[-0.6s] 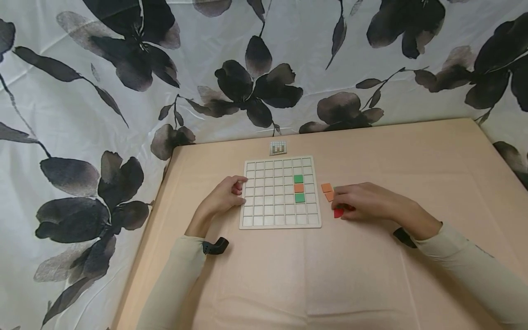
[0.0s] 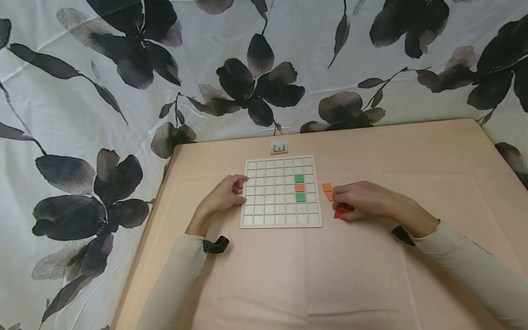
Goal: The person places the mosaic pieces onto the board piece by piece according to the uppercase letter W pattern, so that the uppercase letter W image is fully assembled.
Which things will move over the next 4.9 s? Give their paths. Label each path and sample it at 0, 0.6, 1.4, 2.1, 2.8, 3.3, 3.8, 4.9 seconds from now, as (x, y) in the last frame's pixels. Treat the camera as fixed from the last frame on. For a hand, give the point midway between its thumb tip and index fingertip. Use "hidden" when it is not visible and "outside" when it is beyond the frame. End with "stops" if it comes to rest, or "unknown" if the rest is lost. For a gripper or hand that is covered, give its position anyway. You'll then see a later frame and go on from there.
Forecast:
red quarter-circle tile: (338, 214) (333, 208) (320, 203) (310, 204) (304, 207) stops
right hand: (341, 215) (335, 211) (321, 204) (309, 206) (306, 206) (304, 206) (302, 206) (313, 200)

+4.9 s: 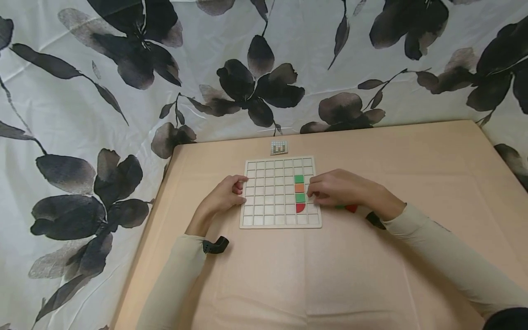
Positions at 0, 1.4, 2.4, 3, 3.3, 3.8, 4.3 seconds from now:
green square tile: hidden (338, 189) (338, 186) (338, 186) (338, 184) (334, 182) (328, 183)
right hand: (313, 201) (338, 193) (339, 189) (339, 189) (339, 188) (334, 185) (329, 186)

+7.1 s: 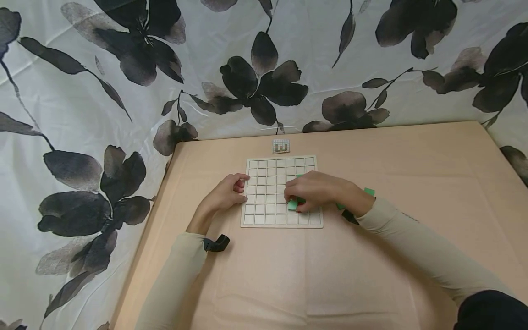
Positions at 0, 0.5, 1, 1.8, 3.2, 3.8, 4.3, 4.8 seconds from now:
right hand: (294, 207) (293, 208) (294, 205) (311, 197) (328, 189) (329, 185) stops

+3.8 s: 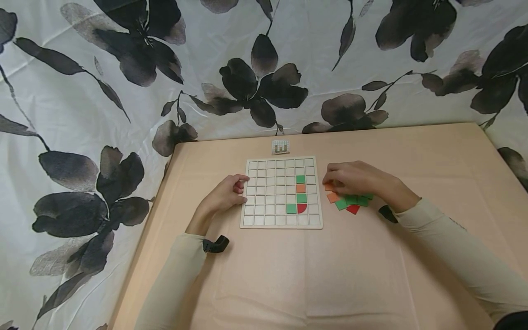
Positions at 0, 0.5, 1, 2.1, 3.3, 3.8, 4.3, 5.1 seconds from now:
orange square tile: (329, 187) (330, 186) (331, 183) (318, 185) (297, 193) (289, 199) (284, 203) (280, 208)
right hand: (328, 189) (331, 188) (331, 187) (318, 188) (298, 195) (290, 200) (283, 204) (280, 208)

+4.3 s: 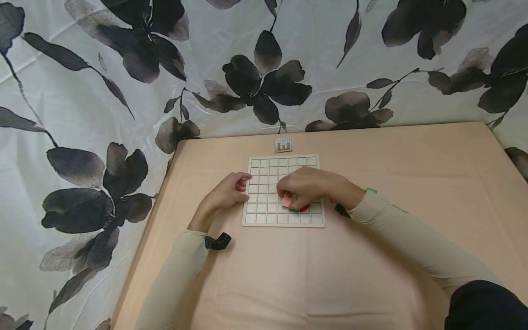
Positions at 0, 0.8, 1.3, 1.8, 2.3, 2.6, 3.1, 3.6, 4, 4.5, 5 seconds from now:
right hand: (286, 203) (282, 207) (281, 208) (290, 202) (307, 198) (317, 199) (335, 204) (342, 208) (342, 209) stops

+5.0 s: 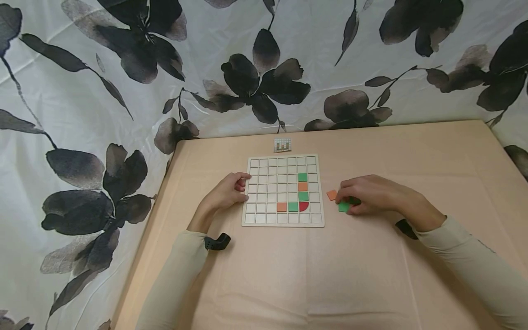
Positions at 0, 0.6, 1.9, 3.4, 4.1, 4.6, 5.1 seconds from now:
green square tile: (344, 207) (343, 206) (326, 193) (294, 193) (286, 195) stops
right hand: (344, 211) (344, 208) (326, 195) (294, 195) (286, 195) (283, 196) (281, 197)

